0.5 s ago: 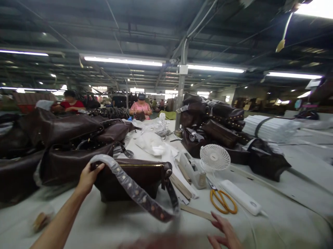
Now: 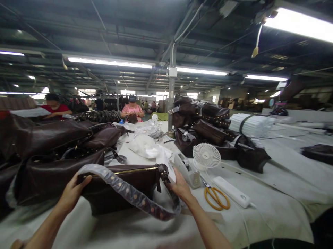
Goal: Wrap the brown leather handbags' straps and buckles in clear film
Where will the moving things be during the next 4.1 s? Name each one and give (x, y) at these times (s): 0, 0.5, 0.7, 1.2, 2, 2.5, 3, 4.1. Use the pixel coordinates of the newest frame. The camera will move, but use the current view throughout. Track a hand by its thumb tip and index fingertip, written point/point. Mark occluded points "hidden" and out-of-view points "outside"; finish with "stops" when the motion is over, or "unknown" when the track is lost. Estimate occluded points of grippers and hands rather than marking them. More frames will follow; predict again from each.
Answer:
brown leather handbag with studded strap: (122, 189) (121, 192) (119, 202) (115, 213) (128, 194) (129, 194) (130, 193) (135, 195)
left hand: (92, 175)/(90, 171) (99, 178)/(98, 168) (169, 197)/(170, 185) (181, 210)/(189, 207) (201, 216)/(199, 211) (196, 216)/(201, 204) (201, 218)/(203, 215) (194, 227)/(197, 234)
right hand: (169, 184)/(172, 169) (188, 178)/(185, 176) (192, 192)/(190, 186) (201, 202)/(195, 196) (204, 195)/(201, 198) (208, 191)/(206, 199) (206, 196)/(202, 202) (192, 216)/(184, 213)

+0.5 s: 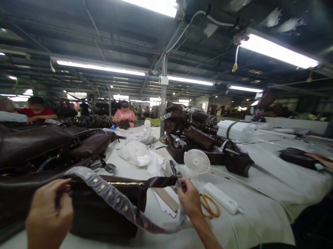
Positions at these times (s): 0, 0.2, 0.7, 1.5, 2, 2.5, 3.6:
brown leather handbag with studded strap: (107, 206) (102, 219) (96, 233) (113, 209) (114, 209) (115, 208) (120, 210)
left hand: (81, 192)/(80, 181) (158, 210)/(159, 196) (170, 223)/(178, 219) (191, 228)/(188, 223) (185, 229)/(190, 215) (190, 231)/(192, 227) (182, 242)/outside
right hand: (179, 186)/(176, 185) (182, 203)/(180, 196) (190, 213)/(184, 206) (193, 205)/(191, 208) (196, 200)/(195, 209) (194, 206)/(191, 213) (181, 230)/(172, 227)

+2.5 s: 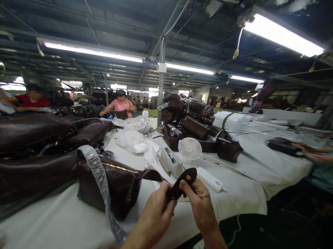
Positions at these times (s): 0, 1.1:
left hand: (175, 201)/(176, 199) (166, 208)/(169, 214)
right hand: (180, 182)/(177, 188) (167, 201)/(159, 198)

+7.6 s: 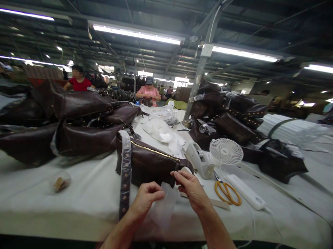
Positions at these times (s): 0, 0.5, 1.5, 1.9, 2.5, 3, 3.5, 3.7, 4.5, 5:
small piece of clear film: (164, 206) (161, 208) (167, 204) (164, 199) (167, 189) (163, 189) (167, 174) (167, 174) (168, 165) (169, 160)
left hand: (166, 194)/(161, 197) (169, 203)/(159, 198) (169, 195)/(167, 198) (165, 192)/(164, 196) (171, 176)/(166, 181) (170, 179)/(162, 178) (171, 164)/(168, 166) (172, 162)/(169, 163) (167, 173)/(166, 168) (171, 168)/(171, 170)
right hand: (173, 172)/(170, 175) (173, 173)/(172, 176) (174, 173)/(175, 179) (174, 173)/(174, 179) (174, 172)/(177, 180) (183, 170)/(180, 159) (181, 174)/(174, 162) (181, 171)/(176, 161) (171, 161)/(173, 162) (174, 158)/(175, 161)

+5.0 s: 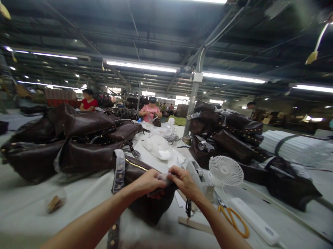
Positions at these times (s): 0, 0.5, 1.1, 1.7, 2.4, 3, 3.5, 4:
small piece of clear film: (163, 178) (165, 180) (167, 176) (165, 176) (169, 176) (167, 176) (168, 172) hidden
left hand: (165, 187)/(165, 189) (166, 186)/(165, 189) (162, 179)/(162, 184) (173, 174)/(166, 183) (166, 177)/(164, 180) (165, 176)/(162, 181) (166, 175)/(163, 178) (166, 173)/(166, 174)
right hand: (169, 176)/(169, 179) (168, 181)/(165, 169) (169, 181)/(165, 175) (170, 176)/(171, 182) (167, 178)/(169, 178) (169, 178)/(164, 177) (172, 174)/(167, 175) (170, 171)/(170, 178)

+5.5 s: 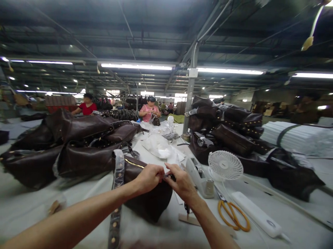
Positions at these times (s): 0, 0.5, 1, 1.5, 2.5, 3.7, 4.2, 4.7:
brown leather handbag with studded strap: (143, 190) (139, 185) (138, 183) (139, 181) (139, 181) (135, 181) (135, 185) (134, 185)
small piece of clear film: (166, 172) (161, 172) (166, 176) (166, 179) (168, 176) hidden (165, 177) (164, 180)
strip of clear tape: hidden hidden hidden hidden (209, 182) hidden (168, 179) (165, 184)
left hand: (160, 177)/(163, 182) (166, 175)/(162, 178) (168, 177)/(163, 181) (167, 179)/(163, 183) (166, 179)/(169, 183) (165, 180)/(168, 179) (164, 177)/(163, 181) (163, 177)/(160, 179)
right hand: (166, 176)/(162, 169) (164, 177)/(163, 180) (206, 166)/(204, 170) (205, 172)/(209, 172) (207, 180)/(212, 187) (165, 181)/(169, 178) (166, 181)/(167, 179) (170, 187)/(166, 187)

